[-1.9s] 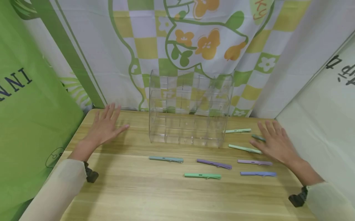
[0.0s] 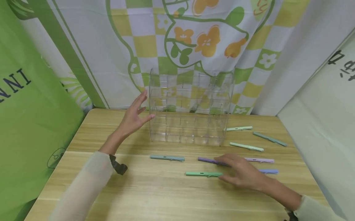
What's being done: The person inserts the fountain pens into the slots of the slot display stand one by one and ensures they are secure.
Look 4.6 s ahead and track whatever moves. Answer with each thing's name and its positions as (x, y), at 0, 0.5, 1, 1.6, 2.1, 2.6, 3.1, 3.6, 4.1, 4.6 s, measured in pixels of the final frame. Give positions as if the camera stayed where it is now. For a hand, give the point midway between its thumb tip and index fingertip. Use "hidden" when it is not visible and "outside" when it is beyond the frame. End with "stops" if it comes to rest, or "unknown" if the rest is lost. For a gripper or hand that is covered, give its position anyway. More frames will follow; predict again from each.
bright green fountain pen: (204, 174) (204, 174) (204, 174) (204, 173) (205, 173) (206, 171) (208, 165) (214, 151) (221, 138) (227, 127)
right hand: (218, 167) (215, 175) (215, 177) (216, 175) (217, 173) (217, 169) (219, 163) (227, 151) (234, 138) (241, 129)

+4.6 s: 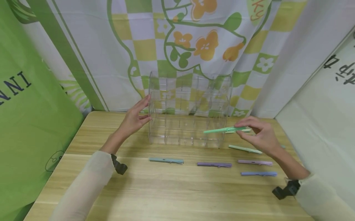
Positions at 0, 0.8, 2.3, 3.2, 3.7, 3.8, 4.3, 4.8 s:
bright green fountain pen: (225, 130) (235, 111) (231, 98) (227, 100) stops
right hand: (239, 131) (252, 111) (243, 98) (236, 97) (235, 96) (235, 96) (245, 97) (250, 102)

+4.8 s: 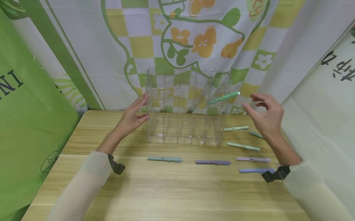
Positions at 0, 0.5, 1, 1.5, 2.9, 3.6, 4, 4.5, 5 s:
right hand: (249, 100) (234, 117) (209, 138) (191, 151) (175, 162) (174, 162) (174, 160) (176, 160) (178, 159)

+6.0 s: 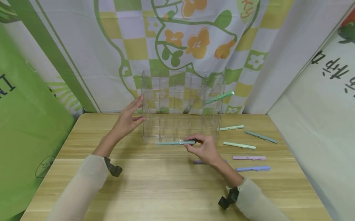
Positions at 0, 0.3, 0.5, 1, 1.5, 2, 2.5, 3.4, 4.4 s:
gray-blue fountain pen: (176, 143) (182, 133) (186, 125) (192, 113) (195, 106) (196, 100) (194, 97) (191, 98) (189, 98)
right hand: (187, 143) (193, 134) (197, 127) (202, 115) (205, 107) (206, 100) (203, 96) (198, 95) (196, 94)

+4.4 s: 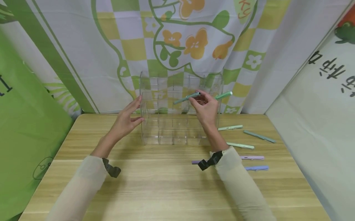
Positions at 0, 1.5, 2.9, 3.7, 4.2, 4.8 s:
dark purple fountain pen: (196, 162) (196, 162) (196, 162) (196, 162) (207, 159) (208, 160)
right hand: (195, 94) (209, 103) (211, 142) (215, 161) stops

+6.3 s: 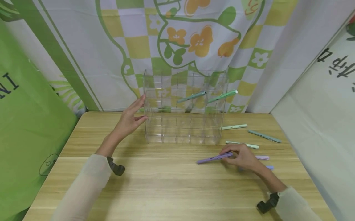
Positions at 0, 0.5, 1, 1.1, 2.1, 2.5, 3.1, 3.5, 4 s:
dark purple fountain pen: (215, 158) (216, 153) (218, 146) (219, 144) (231, 121) (231, 115) (227, 113) (224, 113) (222, 115)
right hand: (223, 157) (225, 153) (228, 146) (228, 144) (240, 122) (240, 117) (234, 114) (232, 114) (228, 114)

